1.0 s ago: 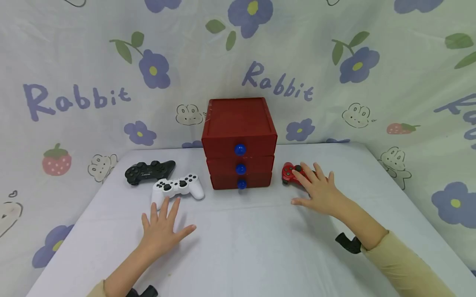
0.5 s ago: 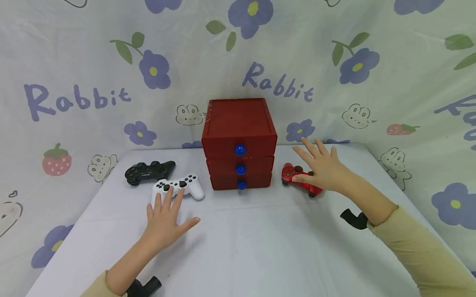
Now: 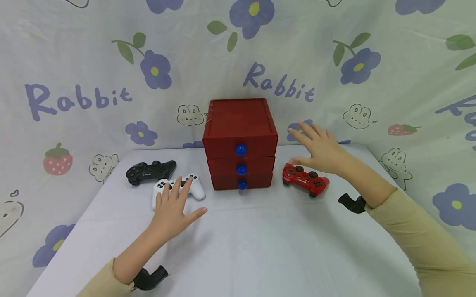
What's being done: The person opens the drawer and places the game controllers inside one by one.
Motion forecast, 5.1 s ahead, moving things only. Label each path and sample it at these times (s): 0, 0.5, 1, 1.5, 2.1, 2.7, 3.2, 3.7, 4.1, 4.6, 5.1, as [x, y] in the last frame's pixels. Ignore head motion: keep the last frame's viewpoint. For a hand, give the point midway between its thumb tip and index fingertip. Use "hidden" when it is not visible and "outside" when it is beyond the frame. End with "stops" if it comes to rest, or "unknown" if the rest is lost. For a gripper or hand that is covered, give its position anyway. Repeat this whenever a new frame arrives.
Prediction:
red drawer with blue knob: [241, 147] [241, 147] [241, 147] [241, 147] [241, 147] [241, 147] [241, 148] [240, 148] [240, 152] [240, 154] [240, 157]
left hand: [189, 195] [193, 184] [203, 168] [224, 156] [235, 151] [238, 150] [238, 150] [238, 152] [238, 156] [238, 162] [237, 167]
right hand: [283, 146] [273, 130] [266, 119] unknown

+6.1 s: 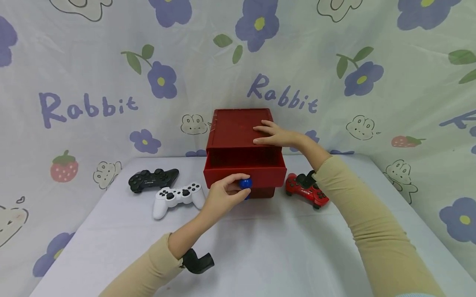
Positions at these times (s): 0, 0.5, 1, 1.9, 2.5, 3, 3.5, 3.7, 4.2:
red drawer with blue knob: [245, 170] [245, 172] [245, 174] [245, 177] [245, 178] [245, 180] [246, 182] stops
left hand: [242, 186] [241, 189] [242, 193] [243, 202] [242, 206] [242, 212] [242, 219] [242, 222] [242, 226]

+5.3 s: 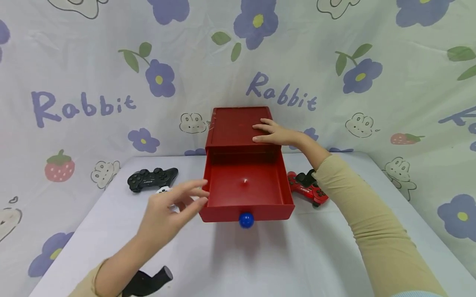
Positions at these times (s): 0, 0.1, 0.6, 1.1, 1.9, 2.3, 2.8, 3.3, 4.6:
white game controller: [178, 196] [178, 196] [178, 196] [178, 196] [179, 196] [179, 194] [177, 190] [173, 185] [157, 162]
left hand: [199, 195] [185, 180] [178, 177] [176, 196] [175, 197] [173, 197] [169, 192] [166, 187] [152, 162]

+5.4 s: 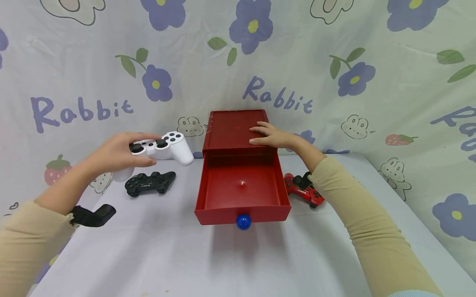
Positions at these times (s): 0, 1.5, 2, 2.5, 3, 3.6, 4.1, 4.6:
white game controller: [152, 151] [204, 142] [224, 148] [237, 156] [243, 166] [247, 170] [245, 171] [243, 169]
left hand: [148, 151] [200, 142] [219, 149] [233, 158] [239, 168] stops

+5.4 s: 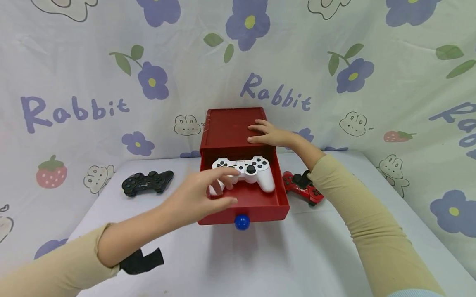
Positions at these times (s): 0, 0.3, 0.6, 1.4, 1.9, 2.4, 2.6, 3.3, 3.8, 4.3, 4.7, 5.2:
red drawer with blue knob: [241, 187] [241, 187] [241, 187] [242, 185] [241, 180] [241, 176] [241, 175] [239, 170] [239, 163] [239, 158] stops
left hand: [230, 190] [232, 234] [241, 232] [244, 222] [242, 208] [240, 196] [241, 195] [237, 183] [237, 170] [237, 162] stops

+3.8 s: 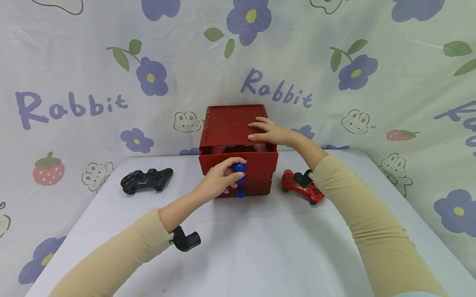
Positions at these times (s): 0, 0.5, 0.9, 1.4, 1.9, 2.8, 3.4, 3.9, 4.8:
left hand: [237, 169] [236, 160] [236, 159] [234, 159] [223, 173] [234, 178] [235, 177] [236, 177] [237, 190]

